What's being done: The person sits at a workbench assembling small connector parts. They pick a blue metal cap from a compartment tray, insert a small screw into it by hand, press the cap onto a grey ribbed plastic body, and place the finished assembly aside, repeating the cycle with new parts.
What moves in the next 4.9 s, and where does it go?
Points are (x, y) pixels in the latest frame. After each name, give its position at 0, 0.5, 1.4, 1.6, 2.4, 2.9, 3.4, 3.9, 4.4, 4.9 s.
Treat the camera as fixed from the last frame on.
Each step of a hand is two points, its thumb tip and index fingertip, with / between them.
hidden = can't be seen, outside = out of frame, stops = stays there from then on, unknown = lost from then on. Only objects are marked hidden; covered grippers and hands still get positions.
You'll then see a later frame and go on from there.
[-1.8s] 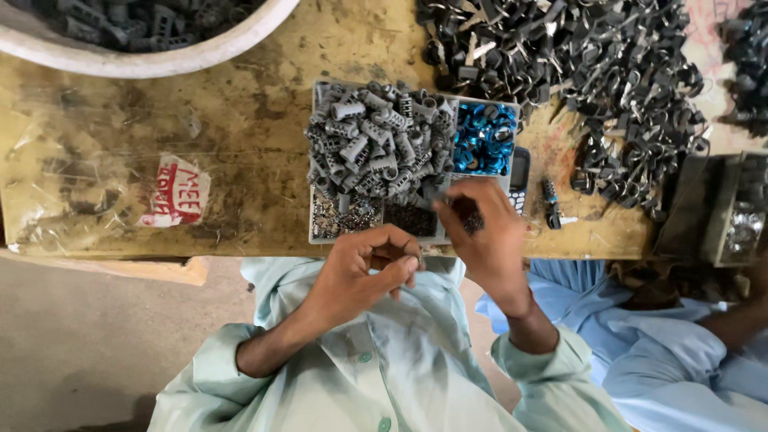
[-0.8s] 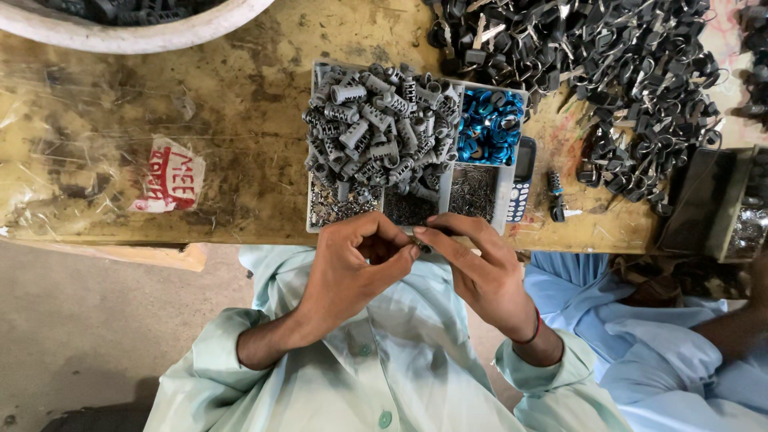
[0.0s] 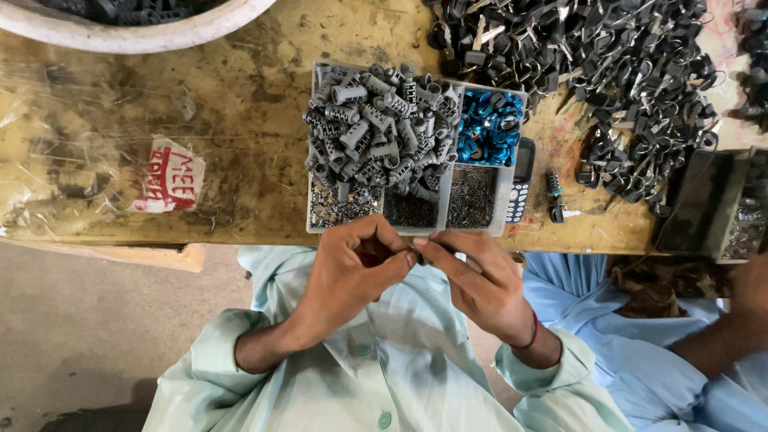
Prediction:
blue-capped lock cylinder with keys: (554, 198) (554, 198) (554, 198) (554, 198) (551, 197) (547, 194) (549, 187) (474, 229) (446, 230) (440, 238)
left hand: (410, 257)/(399, 260) (410, 257)/(417, 239) (404, 283)/(416, 273) (406, 278)/(427, 257) (421, 269)/(429, 245) (421, 264)/(427, 242) (417, 263)/(422, 240) (426, 272)/(428, 247) stops
right hand: (453, 257)/(426, 242) (466, 210)/(471, 186) (437, 262)/(443, 254) (431, 271)/(430, 244) (543, 226)/(554, 221) (535, 222)/(546, 208) (536, 212)/(539, 193) (464, 259)/(511, 255) (423, 278)/(447, 234) (436, 279)/(467, 238)

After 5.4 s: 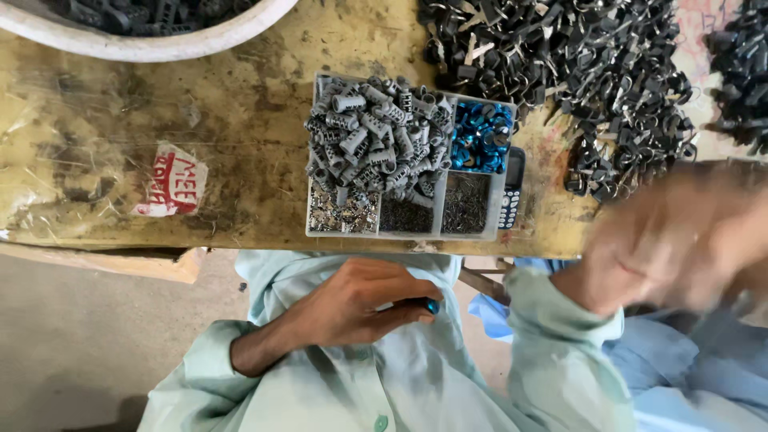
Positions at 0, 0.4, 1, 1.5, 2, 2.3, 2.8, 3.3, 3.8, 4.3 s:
grey ribbed lock cylinder: (415, 304) (397, 247) (391, 242) (395, 241) (410, 265) (414, 261) (431, 272) (433, 259) (490, 222) (536, 191)
blue metal cap: (431, 306) (413, 249) (402, 247) (406, 245) (418, 265) (420, 261) (443, 273) (435, 260) (426, 254) (463, 235)
black-headed keys on a ring: hidden (561, 113) (562, 125) (508, 208) (451, 258) (474, 254) (462, 276) (456, 255) (443, 255) (545, 214)
left hand: (425, 321)/(435, 297) (410, 264)/(417, 238) (403, 256)/(406, 233) (401, 254)/(408, 231) (410, 277)/(420, 251) (412, 275)/(422, 249) (438, 288)/(445, 269) (426, 271)/(436, 244) (423, 263)/(435, 236) (343, 238)/(346, 223)
right hand: (563, 205)/(593, 177) (550, 127)/(557, 104) (555, 125)/(560, 118) (519, 208)/(526, 207) (442, 252)/(437, 223) (460, 244)/(460, 214) (428, 298)/(448, 223) (448, 269)/(450, 212) (439, 273)/(446, 207) (537, 209)/(544, 179)

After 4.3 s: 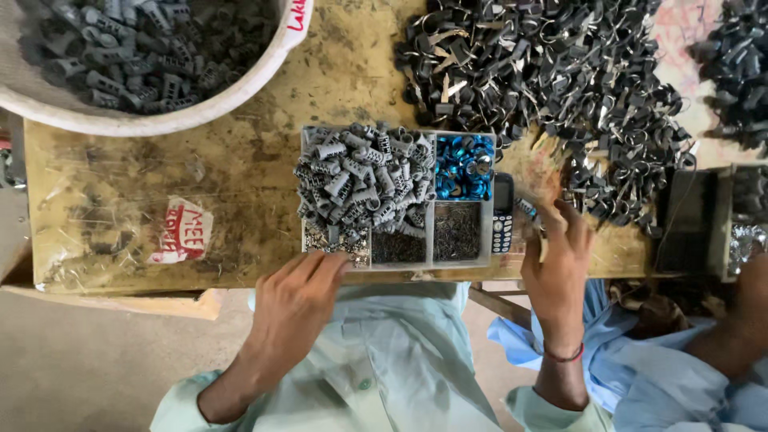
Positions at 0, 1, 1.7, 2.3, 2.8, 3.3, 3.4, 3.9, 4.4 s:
blue metal cap: (459, 262) (534, 218) stops
small metal shutter piece: hidden hidden hidden (400, 268) (406, 273) (402, 278) (404, 276) (411, 288) (406, 289)
left hand: (344, 271)/(346, 257) (341, 268)/(348, 249) (346, 263)/(346, 253) (392, 274)/(399, 260) (398, 277)/(397, 263) (398, 280)/(399, 271) (401, 280)/(401, 271) (406, 288)/(410, 282) (399, 295)/(400, 287)
right hand: (534, 230)/(537, 200) (422, 253)/(415, 235) (416, 246)/(416, 239) (415, 267)/(408, 270) (416, 272)/(422, 265) (453, 256)/(455, 244) (465, 252)/(468, 238) (418, 301)/(423, 290) (413, 299)/(420, 281)

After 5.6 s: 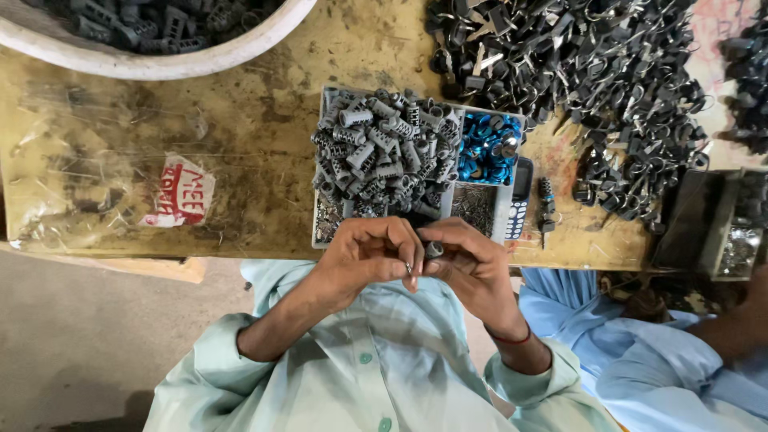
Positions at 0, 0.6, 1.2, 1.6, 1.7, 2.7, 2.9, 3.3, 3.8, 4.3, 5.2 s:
grey ribbed lock cylinder: (547, 196) (547, 196) (547, 196) (547, 196) (547, 196) (547, 196) (547, 196) (547, 196) (547, 196) (547, 196) (460, 233)
black-headed keys on a ring: (546, 227) (546, 227) (546, 227) (546, 227) (546, 227) (546, 227) (546, 227) (546, 227) (546, 227) (546, 227) (474, 258)
grey ribbed lock cylinder: (433, 250) (425, 247) (435, 251) (430, 256) (432, 255) (425, 251) (423, 254) (423, 251) (423, 257) (424, 263) (434, 270)
blue metal cap: hidden hidden hidden hidden hidden (438, 255) (436, 258) (431, 251) (433, 257) (435, 265) (444, 271)
left hand: (403, 268)/(404, 264) (412, 266)/(403, 265) (415, 260)/(418, 245) (417, 264)/(425, 252) (418, 264)/(425, 254) (405, 277)/(416, 261) (404, 280)/(415, 264) (408, 276)/(416, 261) (427, 275)/(435, 253) (432, 267)/(436, 249) (436, 278)/(437, 258)
right hand: (428, 263)/(427, 228) (446, 263)/(423, 248) (456, 243)/(446, 217) (473, 175)/(476, 164) (475, 172)/(477, 164) (448, 266)/(437, 248) (446, 265)/(433, 246) (440, 256)/(432, 243) (434, 267)/(435, 242) (549, 231)/(561, 227) (457, 264)/(496, 258)

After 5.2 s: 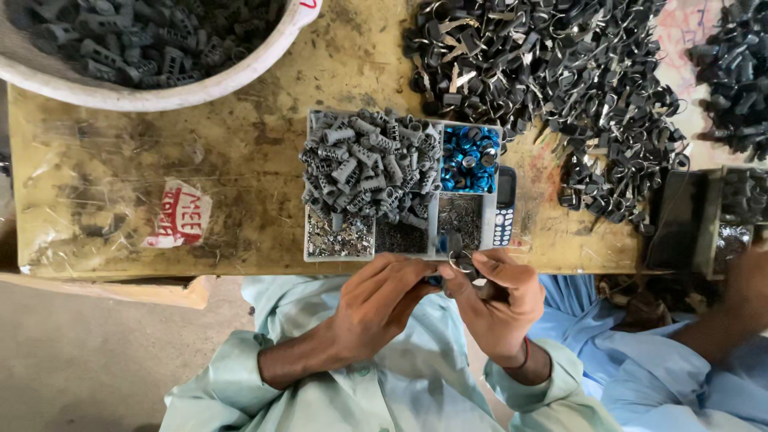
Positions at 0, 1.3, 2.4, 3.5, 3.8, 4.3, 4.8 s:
small metal shutter piece: hidden hidden (402, 254) (412, 258) (413, 261) (412, 268) (424, 269)
left hand: (429, 288)/(427, 267) (347, 249)/(344, 238) (389, 258)/(393, 248) (397, 262)/(406, 252) (402, 266)/(404, 251) (406, 273)/(407, 261) (414, 273)/(414, 264)
right hand: (450, 273)/(487, 265) (420, 248)/(420, 235) (422, 251)/(421, 247) (427, 255)/(422, 246) (424, 262)/(428, 251) (464, 249)/(467, 238) (444, 261)/(448, 253)

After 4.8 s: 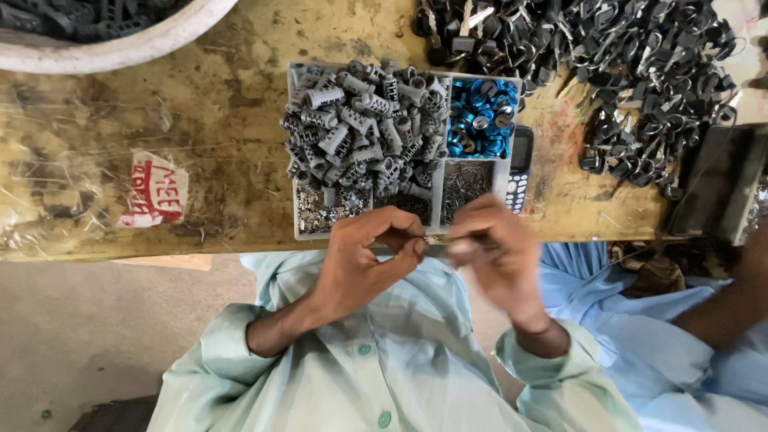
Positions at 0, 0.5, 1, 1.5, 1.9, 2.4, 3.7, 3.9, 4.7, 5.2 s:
grey ribbed lock cylinder: hidden hidden hidden hidden hidden (418, 184) (422, 247) (439, 244) (431, 237) (439, 238)
blue metal cap: hidden hidden hidden hidden hidden hidden hidden hidden (496, 172) (453, 239)
small metal shutter piece: (427, 241) (424, 244) (423, 248) (422, 256) (413, 270) (421, 260) (415, 244) hidden hidden hidden
left hand: (417, 246)/(417, 236) (412, 250)/(416, 242) (413, 254)/(415, 244) (412, 261)/(414, 250) (405, 275)/(410, 268) (413, 264)/(415, 258) (415, 257)/(402, 256) (420, 263)/(415, 242) (421, 256)/(428, 244) (419, 266)/(426, 254)
right hand: (450, 231)/(454, 224) (432, 250)/(432, 248) (433, 252)/(433, 249) (427, 259)/(436, 249) (420, 274)/(423, 266) (422, 194)/(432, 177) (441, 254)/(427, 244) (433, 257)/(438, 228) (491, 190)/(485, 153) (465, 241)/(457, 229)

